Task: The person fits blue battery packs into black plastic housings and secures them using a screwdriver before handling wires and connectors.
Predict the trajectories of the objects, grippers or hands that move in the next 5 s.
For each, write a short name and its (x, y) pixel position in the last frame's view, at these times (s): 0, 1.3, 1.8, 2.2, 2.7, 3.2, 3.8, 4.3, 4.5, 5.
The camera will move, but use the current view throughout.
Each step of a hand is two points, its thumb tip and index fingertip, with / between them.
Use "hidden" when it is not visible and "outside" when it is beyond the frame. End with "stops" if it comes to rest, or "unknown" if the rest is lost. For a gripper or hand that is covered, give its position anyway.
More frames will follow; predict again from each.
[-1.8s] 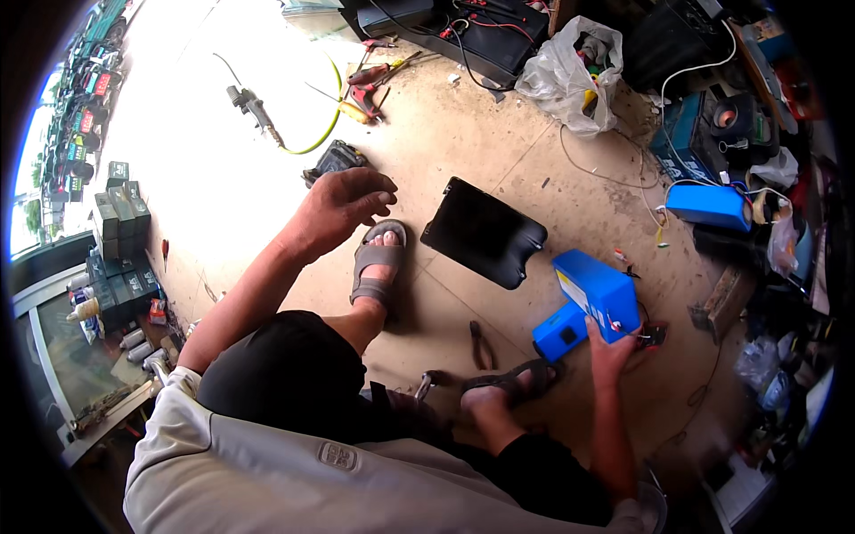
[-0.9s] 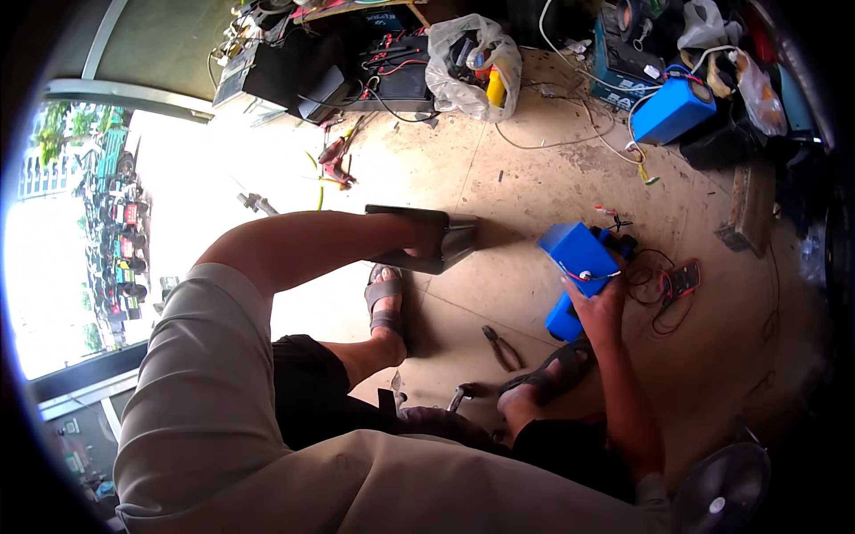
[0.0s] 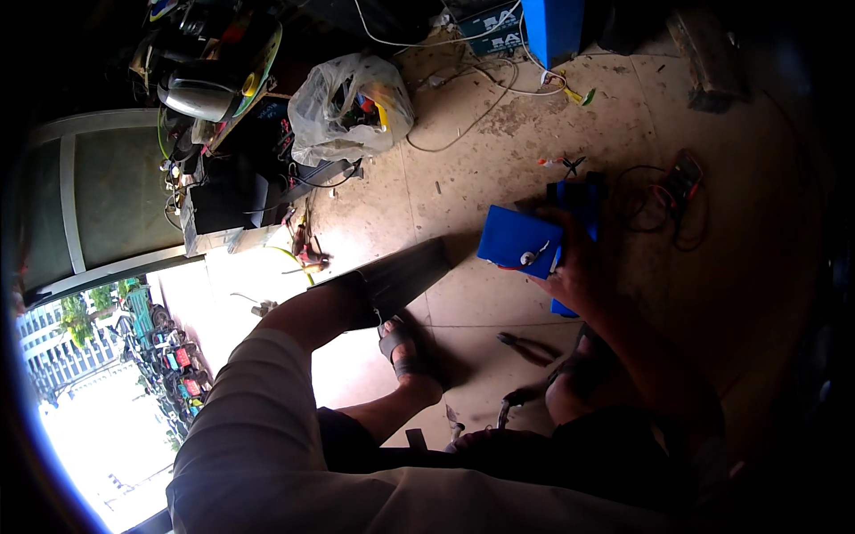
black plastic battery housing: (401, 276) (320, 320) (306, 321) (318, 320) (324, 317) (328, 319) (341, 307) (346, 302) stops
blue battery pack with red and black leads: (521, 242) (534, 255) (456, 285) (257, 325) (285, 315) (339, 304) (347, 301) stops
left hand: (502, 265)/(489, 259) (301, 342)/(295, 299) (311, 339)/(270, 292) (328, 344)/(280, 286) (337, 344)/(288, 281) (342, 337)/(299, 288) (354, 321)/(318, 279) (353, 324)/(322, 281) stops
right hand: (526, 269)/(544, 214) (543, 290)/(567, 231) (538, 451)/(513, 363) (267, 385)/(234, 305) (303, 364)/(278, 294) (358, 332)/(328, 282) (369, 314)/(333, 277) stops

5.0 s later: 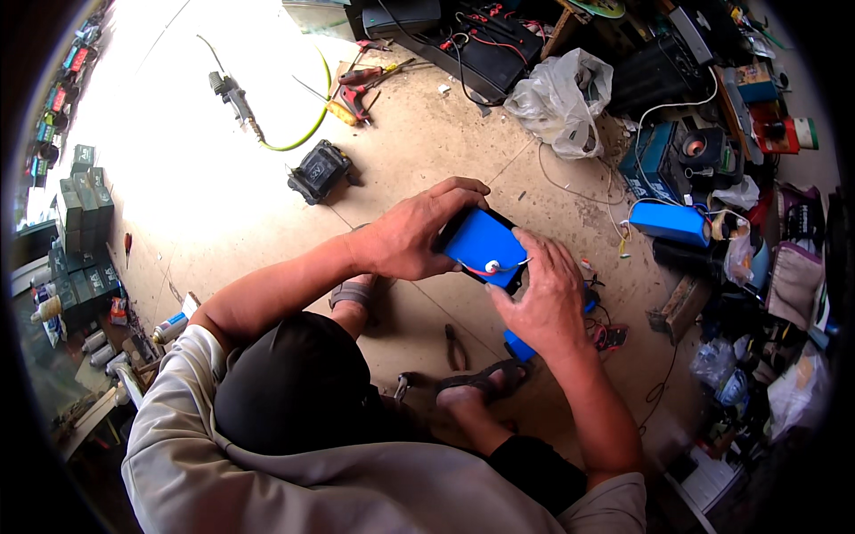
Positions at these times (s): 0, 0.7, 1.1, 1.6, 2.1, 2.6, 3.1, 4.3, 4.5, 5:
black plastic battery housing: (477, 242) (482, 246) (495, 235) (493, 239) (489, 244) stops
left hand: (454, 267)/(491, 204) (445, 270)/(479, 201) (464, 277)/(472, 262) (458, 276)/(466, 253) (457, 276)/(469, 220) (449, 279)/(441, 239) (448, 278)/(439, 236) (445, 274)/(446, 232) (443, 276)/(443, 235) (443, 280)/(455, 237)
right hand: (502, 280)/(521, 231) (500, 278)/(516, 256) (488, 269)/(497, 261) (498, 262)/(502, 262) (502, 266)/(506, 266) (501, 268)/(506, 267) (577, 273)/(588, 263) (563, 268)/(572, 271) (580, 250)/(580, 257) (603, 224)/(607, 205)

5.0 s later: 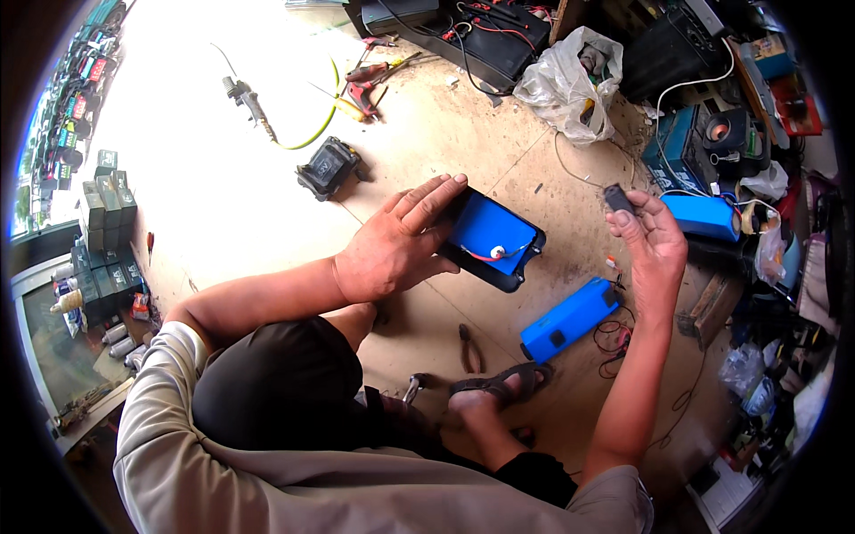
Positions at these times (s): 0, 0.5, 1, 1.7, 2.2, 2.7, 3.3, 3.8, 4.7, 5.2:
black plastic battery housing: (489, 239) (491, 250) (472, 230) (477, 214) (491, 237) (490, 235) (492, 230) (475, 226) (452, 222) (455, 226)
blue battery pack with red and black leads: (490, 236) (494, 248) (477, 242) (485, 242) (492, 242) (490, 240) (492, 233) (475, 229) (458, 226) (460, 229)
small black foam pad: (617, 200) (455, 207) (448, 212) hidden hidden hidden hidden hidden hidden hidden
left hand: (444, 274)/(456, 228) (453, 272)/(454, 233) (453, 271)/(451, 233) (451, 268)/(455, 225) (455, 269)/(459, 192) (466, 231)/(463, 177) (466, 224)/(464, 178) (474, 225)/(457, 181) (468, 219)/(454, 179) (468, 222)/(454, 180)
right hand: (619, 211)/(623, 190) (476, 213)/(470, 193) (468, 225)/(467, 215) (466, 231)/(464, 227) (560, 261)/(568, 231) (518, 267)/(523, 232) (516, 263)/(533, 228) (517, 263)/(541, 227) (601, 303)/(618, 298) (595, 290)/(607, 285)

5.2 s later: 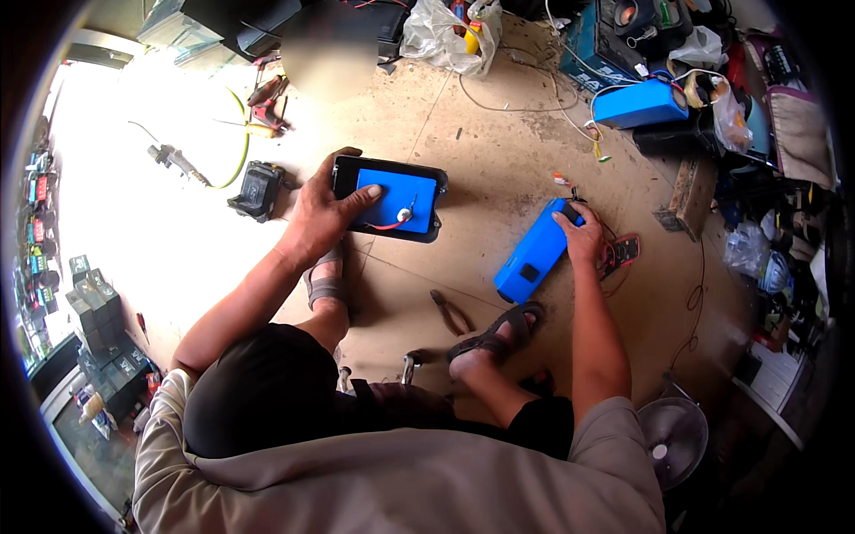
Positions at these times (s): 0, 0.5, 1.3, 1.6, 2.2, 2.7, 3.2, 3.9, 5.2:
blue battery pack with red and black leads: (394, 200) (390, 203) (394, 201) (397, 202) (388, 201) (383, 210) (380, 211) (377, 202) (377, 202)
small black foam pad: (572, 214) (571, 210) (573, 214) (573, 211) (598, 187) (490, 204) (426, 305) (425, 290) hidden
yellow-handled screwdriver: (255, 129) (255, 129) (255, 129) (255, 129) (255, 129) (255, 129) (255, 129) (255, 129) (400, 433)
left hand: (377, 189)/(357, 157) (379, 190)/(359, 155) (379, 191)/(357, 157) (379, 190)/(358, 156) (380, 190)/(359, 159) (388, 179)/(369, 152) (395, 181)/(364, 149) (272, 135)/(272, 127) (381, 418)/(401, 416)
right hand: (557, 213)/(569, 205) (564, 210)/(575, 203) (563, 216)/(575, 208) (569, 212)/(577, 207) (601, 187)/(594, 185) (501, 198)/(504, 174) (434, 291)/(436, 286) (432, 287)/(437, 280) (381, 362)/(397, 331)

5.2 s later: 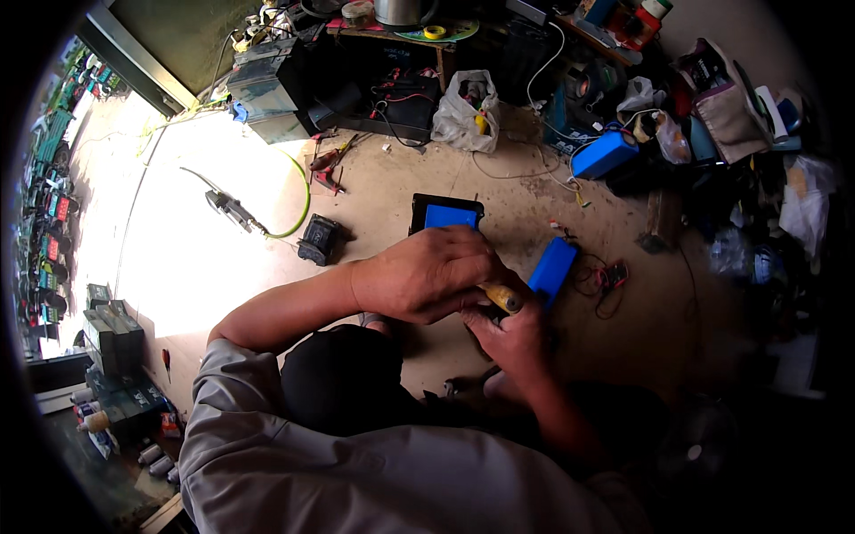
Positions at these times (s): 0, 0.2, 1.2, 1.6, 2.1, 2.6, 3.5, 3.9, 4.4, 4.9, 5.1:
yellow-handled screwdriver: (497, 294) (540, 316) (460, 299) (511, 276) (504, 264) (499, 268) (534, 283) (543, 275) (543, 281) stops
left hand: (478, 306)/(496, 283) (500, 300)/(522, 248) (468, 255)/(475, 202) (472, 254)/(470, 203) (463, 240)/(466, 215) (462, 235)/(464, 217) (460, 235)/(459, 218) (461, 236)/(462, 195) (464, 238)/(464, 192) (529, 289)/(541, 267) (531, 286)/(537, 270)
right hand: (462, 303)/(476, 270) (507, 296)/(517, 281) (471, 298)/(467, 283) (485, 282)/(500, 260) (504, 277)/(518, 277) (496, 286)/(512, 282) (535, 298)/(547, 286) (545, 292)/(551, 273) (544, 296)/(553, 283) (545, 299)/(554, 284) (546, 303)/(551, 275)

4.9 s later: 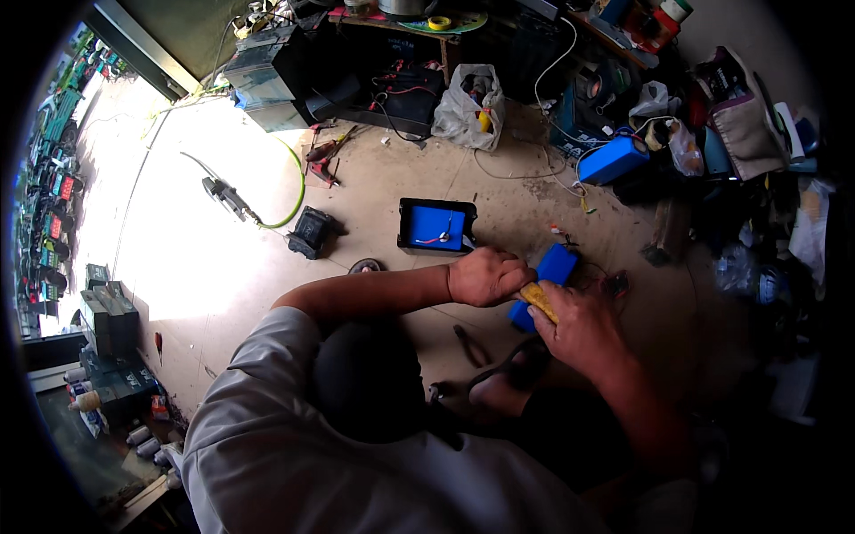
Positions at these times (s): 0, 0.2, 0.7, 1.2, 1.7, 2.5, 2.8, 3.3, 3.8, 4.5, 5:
small black foam pad: hidden hidden (598, 257) (468, 216) (472, 226) hidden hidden hidden hidden hidden hidden
yellow-handled screwdriver: (533, 295) (535, 296) (542, 297) (547, 299) (551, 299) (555, 299) (556, 298) (549, 294) (556, 298) (535, 299) (547, 334)
left hand: (520, 298)/(534, 276) (522, 295)/(529, 278) (522, 289)/(530, 278) (521, 290)/(528, 279) (523, 289)/(528, 279) (523, 290)/(531, 278) (528, 291)/(531, 280) (525, 289)/(536, 274) (529, 291)/(531, 280) (520, 293)/(532, 274) (422, 237)/(397, 185)
right hand: (535, 312)/(546, 297) (534, 316)/(543, 286) (597, 265)/(590, 246) (485, 215)/(472, 216) (483, 217)/(473, 220) (481, 215)/(487, 200) (473, 226)/(475, 221) (476, 223)/(482, 221) (484, 220)/(482, 221) (517, 328)/(532, 284) (542, 338)/(537, 328)

